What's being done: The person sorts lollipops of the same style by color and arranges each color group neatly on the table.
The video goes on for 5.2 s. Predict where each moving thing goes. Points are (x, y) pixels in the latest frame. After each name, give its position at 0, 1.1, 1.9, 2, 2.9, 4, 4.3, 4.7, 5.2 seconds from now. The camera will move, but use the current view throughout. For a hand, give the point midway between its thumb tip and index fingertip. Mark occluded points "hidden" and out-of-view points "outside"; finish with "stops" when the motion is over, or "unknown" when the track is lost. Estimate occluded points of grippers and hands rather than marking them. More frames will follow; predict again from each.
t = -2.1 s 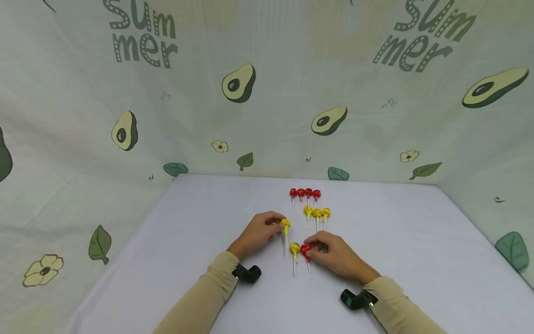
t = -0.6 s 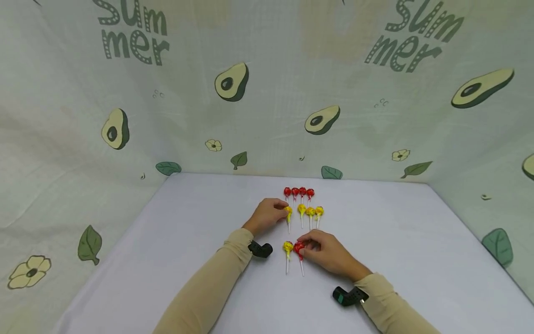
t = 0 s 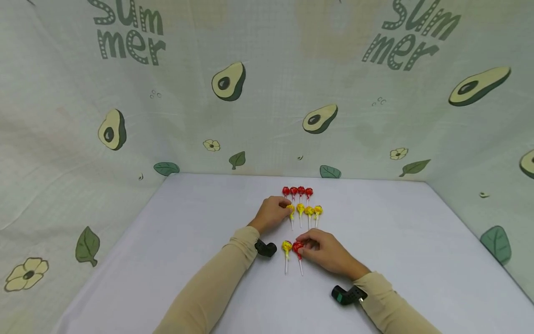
left hand: (294, 209) (296, 208) (291, 205) (291, 206) (293, 208) (289, 235) (286, 242) (285, 248) (287, 248)

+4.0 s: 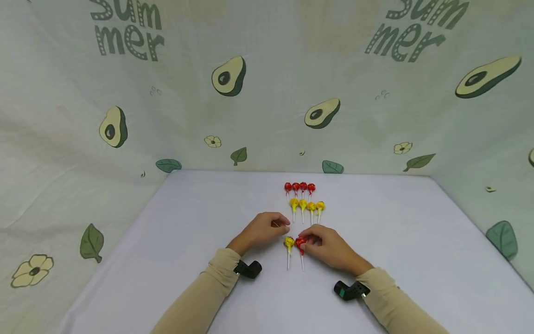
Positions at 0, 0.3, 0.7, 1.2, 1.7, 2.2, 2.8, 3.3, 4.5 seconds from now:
red lollipop: (300, 248) (300, 249) (300, 247) (300, 248) (300, 247) (300, 247) (302, 248) (304, 244) (311, 234)
left hand: (291, 231) (288, 238) (287, 245) stops
right hand: (302, 247) (302, 247) (302, 246) (302, 246) (302, 245) (302, 245) (303, 245) (307, 242) (315, 229)

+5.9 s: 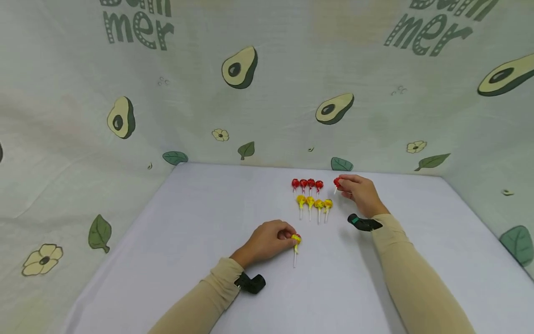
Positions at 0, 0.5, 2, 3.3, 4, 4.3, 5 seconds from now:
red lollipop: (338, 185) (336, 186) (329, 188) stops
right hand: (344, 178) (341, 179) (335, 182) (333, 185) (337, 188) (339, 188) (334, 186)

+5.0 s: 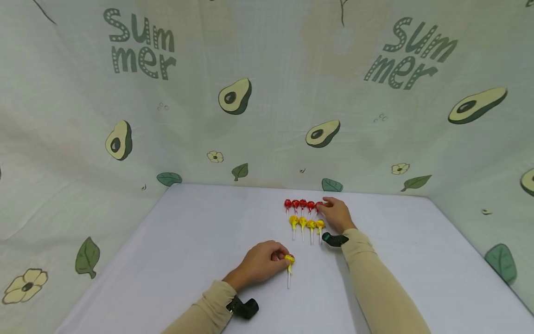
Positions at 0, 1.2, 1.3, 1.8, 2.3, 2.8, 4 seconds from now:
yellow lollipop: (290, 264) (289, 263) (287, 258) (285, 254) (282, 251) (280, 241) (284, 225)
left hand: (291, 264) (289, 260) (288, 256) (285, 251) (284, 248) (282, 238) (285, 223)
right hand: (323, 204) (327, 207) (328, 208) (329, 216) (334, 224) (340, 232) (343, 237)

